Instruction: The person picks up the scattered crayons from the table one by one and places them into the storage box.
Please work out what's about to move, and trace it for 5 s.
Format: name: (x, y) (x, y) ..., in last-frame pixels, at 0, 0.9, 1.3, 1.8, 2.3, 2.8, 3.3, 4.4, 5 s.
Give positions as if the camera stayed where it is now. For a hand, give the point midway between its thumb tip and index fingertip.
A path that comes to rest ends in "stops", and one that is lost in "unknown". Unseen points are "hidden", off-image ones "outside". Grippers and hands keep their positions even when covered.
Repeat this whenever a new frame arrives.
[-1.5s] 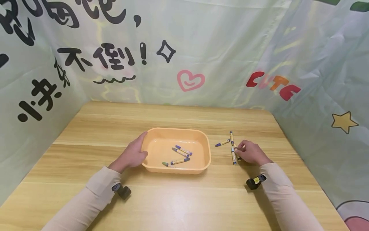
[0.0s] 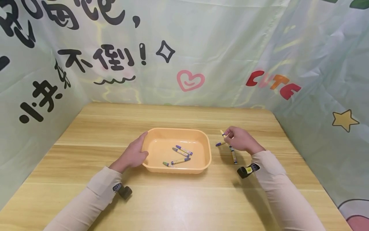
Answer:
yellow crayon: (225, 137) (202, 134) (193, 138) (190, 142) (188, 149) stops
right hand: (228, 138) (204, 135) (195, 138) (192, 142) (194, 138) (210, 131) (232, 133) (238, 137) (231, 130)

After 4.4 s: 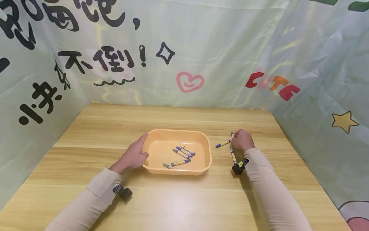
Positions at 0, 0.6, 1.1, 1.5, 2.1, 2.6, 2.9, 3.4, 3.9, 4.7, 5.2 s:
pale pink crayon: (232, 137) (227, 133) (217, 132) (208, 134) (195, 141) (193, 143) (191, 146) stops
right hand: (238, 138) (231, 131) (219, 131) (210, 132) (196, 139) (196, 142) (195, 142) (198, 137) (217, 137) (236, 155) (237, 155)

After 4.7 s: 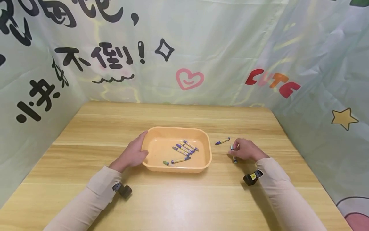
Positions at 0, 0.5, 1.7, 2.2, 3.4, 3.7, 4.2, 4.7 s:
light blue crayon: (234, 154) (234, 152) (218, 137) (206, 135) (186, 142) (182, 148) (179, 152) (179, 152)
right hand: (235, 153) (236, 153) (220, 136) (208, 134) (187, 142) (183, 146) (183, 141) (204, 131)

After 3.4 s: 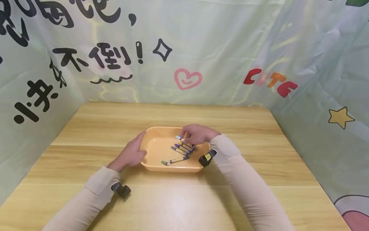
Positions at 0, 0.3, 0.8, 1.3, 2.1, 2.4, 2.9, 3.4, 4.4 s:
light blue crayon: (184, 142) (181, 148) (177, 152) stops
dark blue-violet crayon: (220, 141) (220, 141) (220, 141) (220, 141) (221, 140) (220, 140) (217, 137) (214, 134) (192, 138)
right hand: (185, 141) (181, 146) (181, 141) (202, 131) (224, 142) (225, 143) (220, 139) (216, 134) (192, 136)

